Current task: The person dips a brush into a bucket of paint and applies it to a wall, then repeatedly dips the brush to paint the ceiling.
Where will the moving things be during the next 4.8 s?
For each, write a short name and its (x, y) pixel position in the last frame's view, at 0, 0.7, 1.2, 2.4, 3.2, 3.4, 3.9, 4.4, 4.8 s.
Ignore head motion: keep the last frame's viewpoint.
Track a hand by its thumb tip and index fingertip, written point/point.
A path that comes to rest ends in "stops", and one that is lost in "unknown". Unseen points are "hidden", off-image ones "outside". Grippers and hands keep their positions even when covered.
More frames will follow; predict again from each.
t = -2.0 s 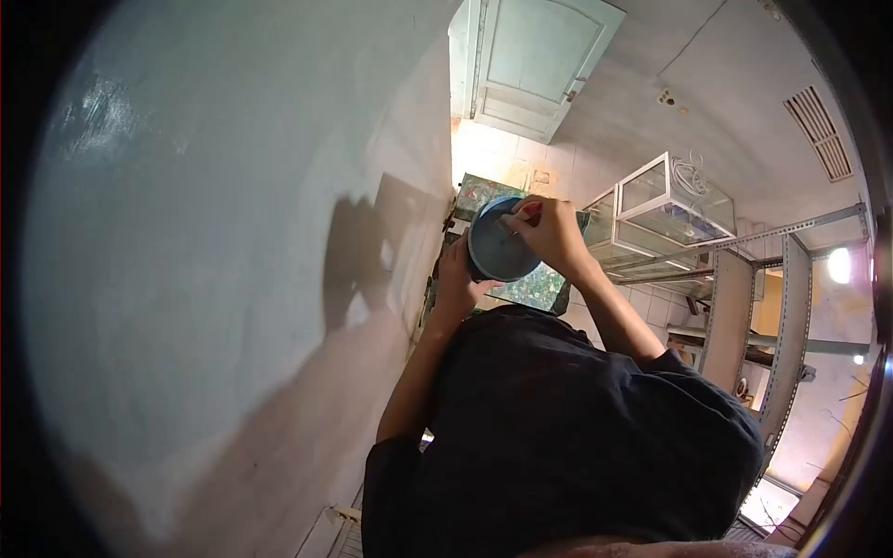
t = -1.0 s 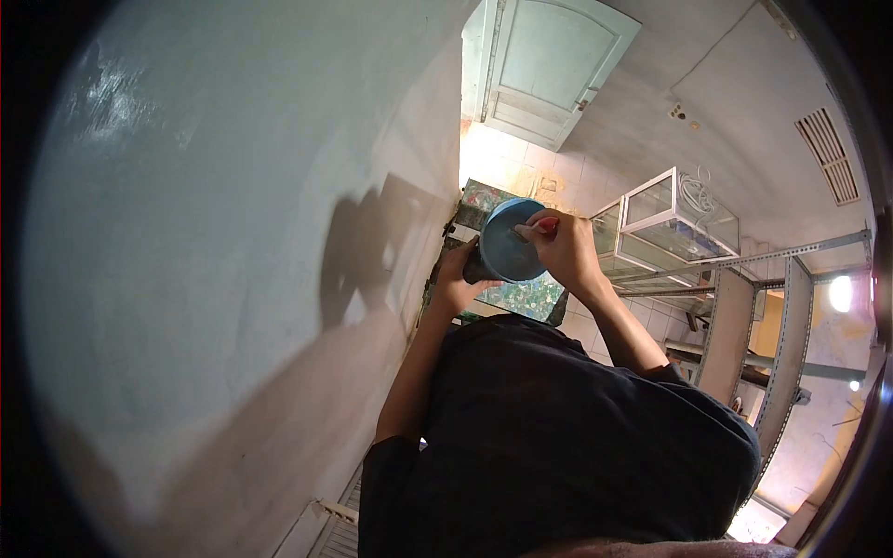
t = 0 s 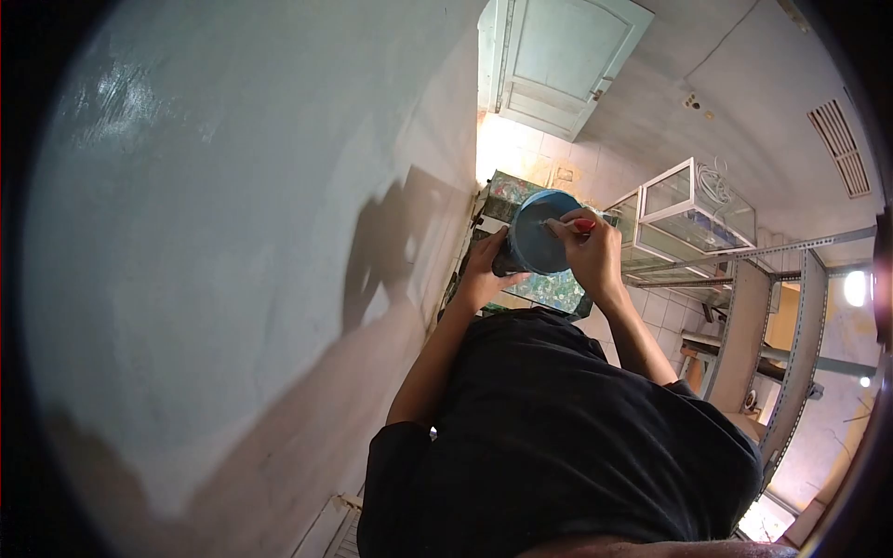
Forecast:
paintbrush with red-tipped wooden handle: (562, 226) (575, 230) (573, 231) (571, 248) (589, 236) (577, 228) (416, 221) (400, 196) (409, 195)
left hand: (525, 278)/(508, 228) (524, 277)/(503, 223) (525, 272)/(504, 224) (524, 274)/(501, 223) (306, 380)/(297, 408) (288, 420)/(285, 466) (273, 415)/(273, 473) stops
right hand: (557, 224)/(566, 224) (571, 226)/(583, 228) (572, 226)/(584, 231) (577, 249)/(583, 244) (621, 257)/(609, 253) (609, 246)/(590, 241) (425, 236)/(416, 222) (404, 206)/(403, 199) (411, 205)/(412, 200)

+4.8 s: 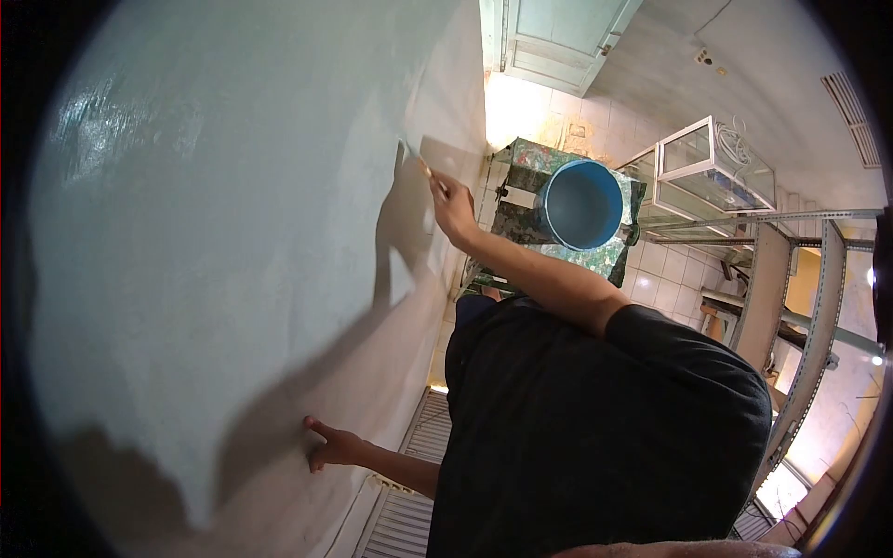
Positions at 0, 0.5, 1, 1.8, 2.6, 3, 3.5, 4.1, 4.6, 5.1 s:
paintbrush with red-tipped wooden handle: (426, 170) (417, 229) (387, 258) (386, 264) (412, 198) (380, 212) (400, 140) (359, 279) (405, 108) (382, 152)
right hand: (429, 181)/(429, 175) (428, 236)/(423, 230) (406, 257)/(397, 247) (413, 271)/(414, 271) (424, 220)/(420, 204) (392, 226)/(385, 217) (405, 156)/(406, 152) (383, 279)/(384, 272) (420, 109)/(422, 105) (390, 168)/(395, 167)

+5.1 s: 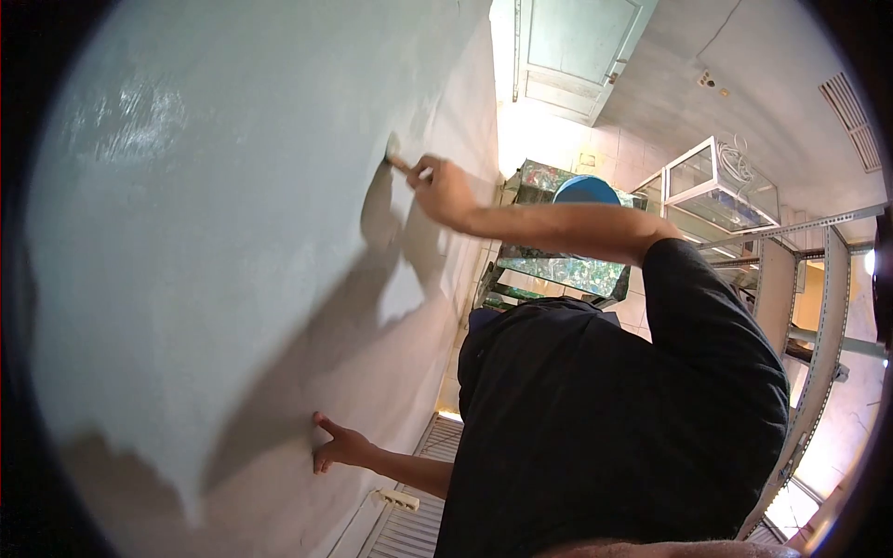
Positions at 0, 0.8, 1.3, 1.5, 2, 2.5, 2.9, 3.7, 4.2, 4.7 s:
paintbrush with red-tipped wooden handle: (403, 166) (453, 84) (368, 279) (364, 278) (455, 57) (368, 274) (433, 200) (396, 280) stops
right hand: (411, 181)/(415, 180) (463, 91)/(461, 88) (396, 289)/(378, 284) (399, 278)/(371, 276) (463, 65)/(462, 64) (398, 289)/(375, 273) (444, 224)/(432, 209) (410, 285)/(402, 280) (405, 289)/(397, 276) (406, 292)/(401, 285)

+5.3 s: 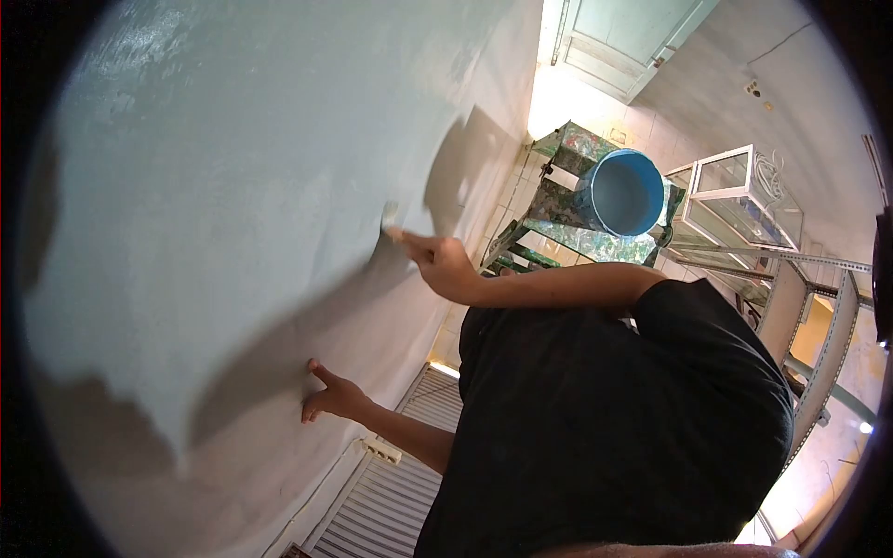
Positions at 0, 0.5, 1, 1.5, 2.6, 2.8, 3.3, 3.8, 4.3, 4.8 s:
paintbrush with red-tipped wooden handle: (396, 233) (399, 231) (395, 225) (386, 240) (382, 233) (424, 164) (366, 310) (417, 154) (363, 232) (386, 207)
right hand: (416, 251)/(410, 235) (416, 242)/(408, 229) (408, 247)/(398, 229) (411, 254)/(397, 242) (404, 241)/(399, 234) (431, 177)/(431, 171) (385, 319)/(376, 309) (425, 167)/(422, 151) (386, 254)/(379, 244) (408, 219)/(402, 206)

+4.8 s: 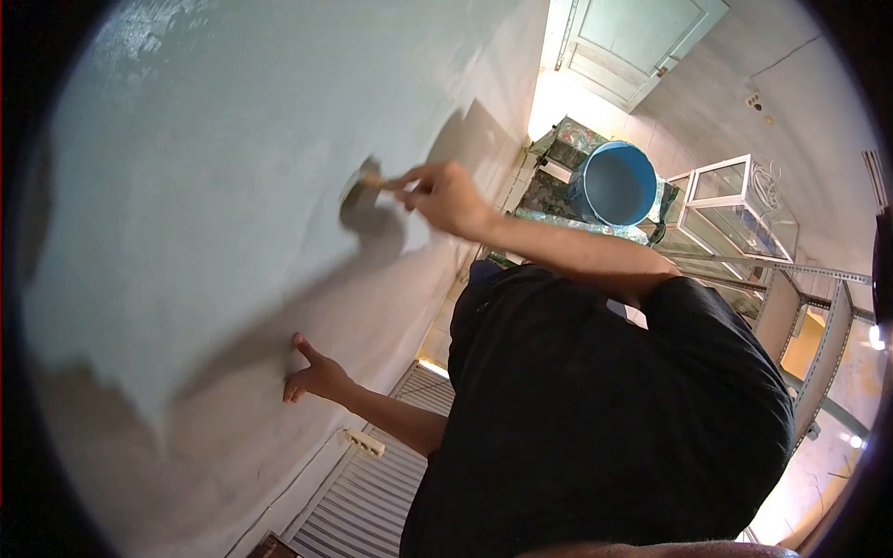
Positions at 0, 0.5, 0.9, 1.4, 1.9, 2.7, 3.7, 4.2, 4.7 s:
paintbrush with red-tipped wooden handle: (381, 183) (360, 207) (356, 222) (381, 154) (344, 237) (370, 276) (433, 164) (429, 189) (434, 164)
right hand: (401, 195)/(397, 183) (380, 228)/(376, 221) (378, 235)/(372, 225) (398, 178)/(397, 171) (371, 249)/(363, 240) (387, 275)/(385, 267) (441, 188)/(436, 170) (448, 204)/(421, 191) (446, 186)/(436, 169)

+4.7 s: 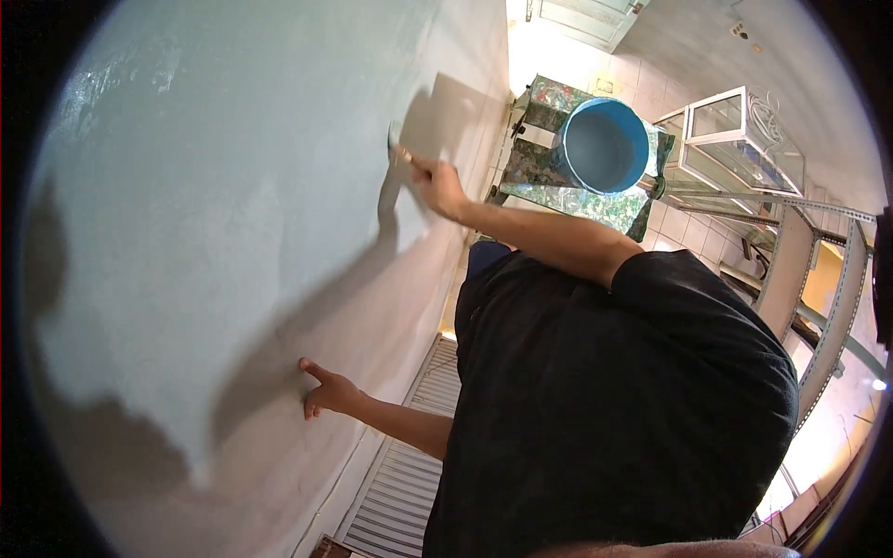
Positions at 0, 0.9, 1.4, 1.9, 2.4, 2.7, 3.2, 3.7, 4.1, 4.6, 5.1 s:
paintbrush with red-tipped wooden handle: (405, 155) (425, 144) (390, 252) (413, 147) (425, 195) (443, 105) (410, 142) (408, 280) (431, 233) (671, 131) (606, 143)
left hand: (300, 357)/(309, 418) (301, 358)/(308, 418) (301, 357)/(308, 417) (301, 358)/(309, 417) (300, 360)/(309, 416) (300, 358)/(309, 416) (301, 357)/(308, 418) (302, 357)/(309, 415) (310, 358)/(326, 402) (424, 222)/(418, 219) (525, 196)/(512, 181)
right hand: (421, 175)/(408, 159) (431, 168)/(422, 149) (413, 259)/(396, 253) (425, 167)/(422, 155) (429, 206)/(430, 205) (446, 109)/(453, 113) (418, 148)/(417, 157) (419, 278)/(419, 275) (465, 240)/(468, 227) (718, 142)/(716, 124) (612, 143)/(619, 130)

